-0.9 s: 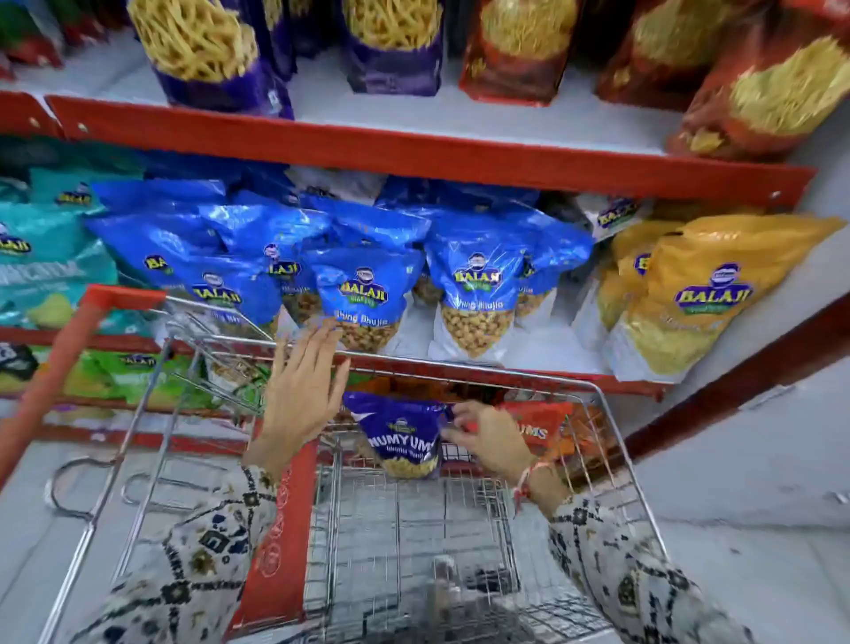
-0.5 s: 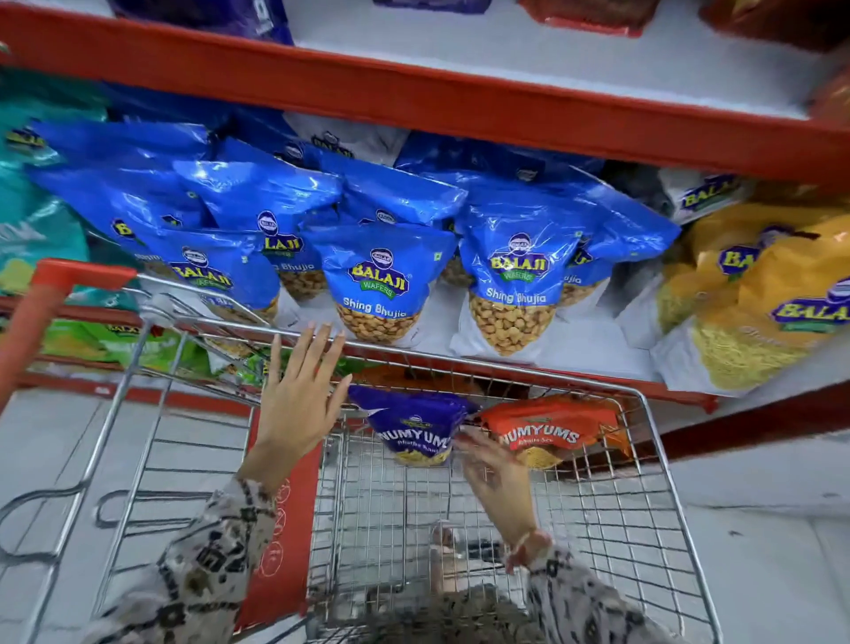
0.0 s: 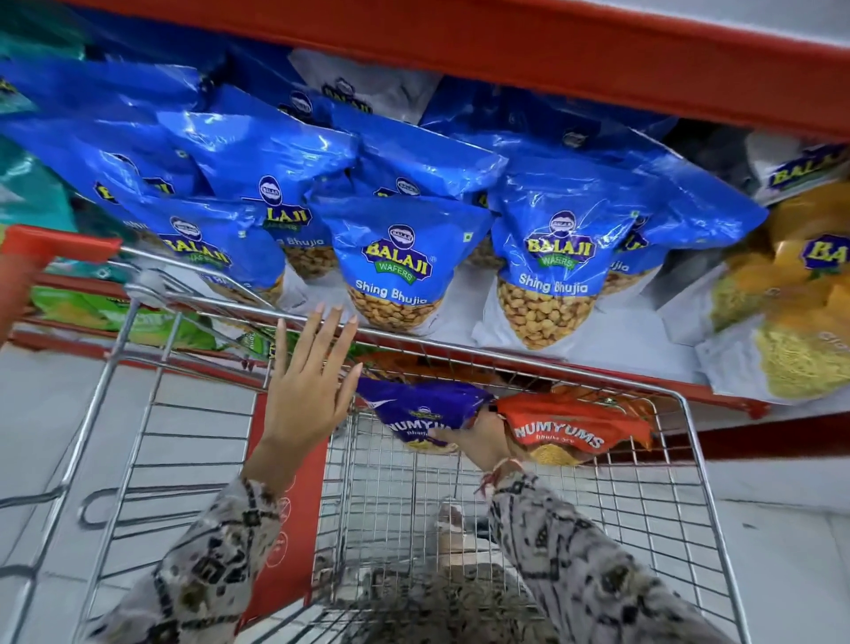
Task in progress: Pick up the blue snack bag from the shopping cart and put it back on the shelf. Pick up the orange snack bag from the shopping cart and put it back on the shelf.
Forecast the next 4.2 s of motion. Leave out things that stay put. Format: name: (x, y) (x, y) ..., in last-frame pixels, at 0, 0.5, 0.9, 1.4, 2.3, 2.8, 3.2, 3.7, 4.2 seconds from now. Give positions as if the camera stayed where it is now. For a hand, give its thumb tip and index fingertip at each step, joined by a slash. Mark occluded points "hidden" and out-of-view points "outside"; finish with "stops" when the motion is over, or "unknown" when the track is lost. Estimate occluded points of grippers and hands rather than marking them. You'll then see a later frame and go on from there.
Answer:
dark blue Numyums snack bag: (422, 414) (423, 421) (455, 372) (594, 30) outside outside stops
left hand: (356, 359)/(347, 314) (348, 359)/(341, 320) (330, 334)/(323, 270) (357, 77)/outside (387, 52)/outside (434, 292)/(427, 225) (471, 386)/(462, 339) (462, 386)/(457, 339) (459, 383)/(453, 341)
right hand: (436, 438)/(443, 419) (434, 429)/(446, 439) (483, 396)/(505, 413) unknown

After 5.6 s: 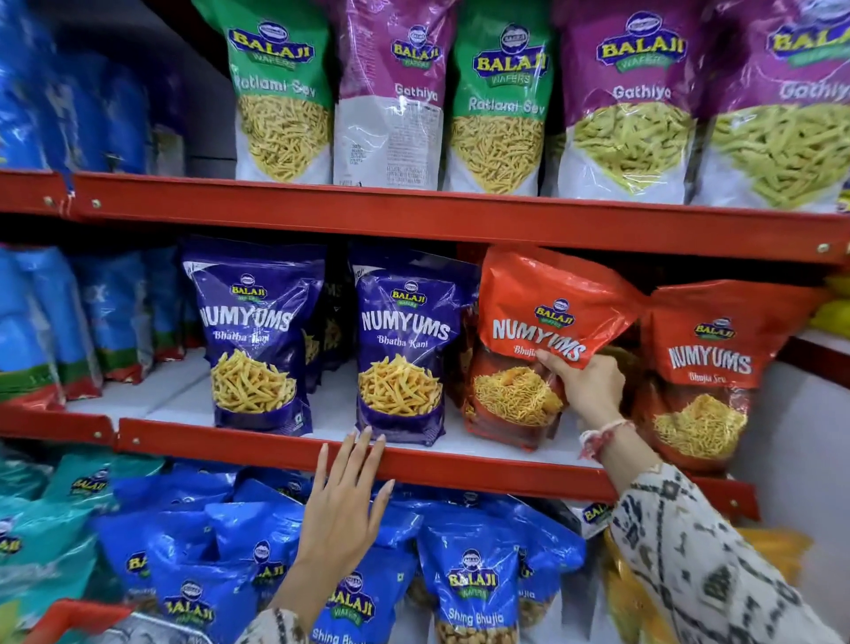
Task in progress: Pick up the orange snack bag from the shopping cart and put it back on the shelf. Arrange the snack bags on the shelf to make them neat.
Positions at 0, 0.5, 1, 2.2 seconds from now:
orange Numyums snack bag: (538, 348) (518, 346) (517, 346) (528, 351)
left hand: (389, 478)/(378, 444) (383, 444)/(370, 408) (372, 378)/(364, 352) (478, 377)/(472, 367)
right hand: (537, 347)/(553, 368) (526, 362)/(567, 349) (413, 381)/(435, 349) (560, 384)/(574, 365)

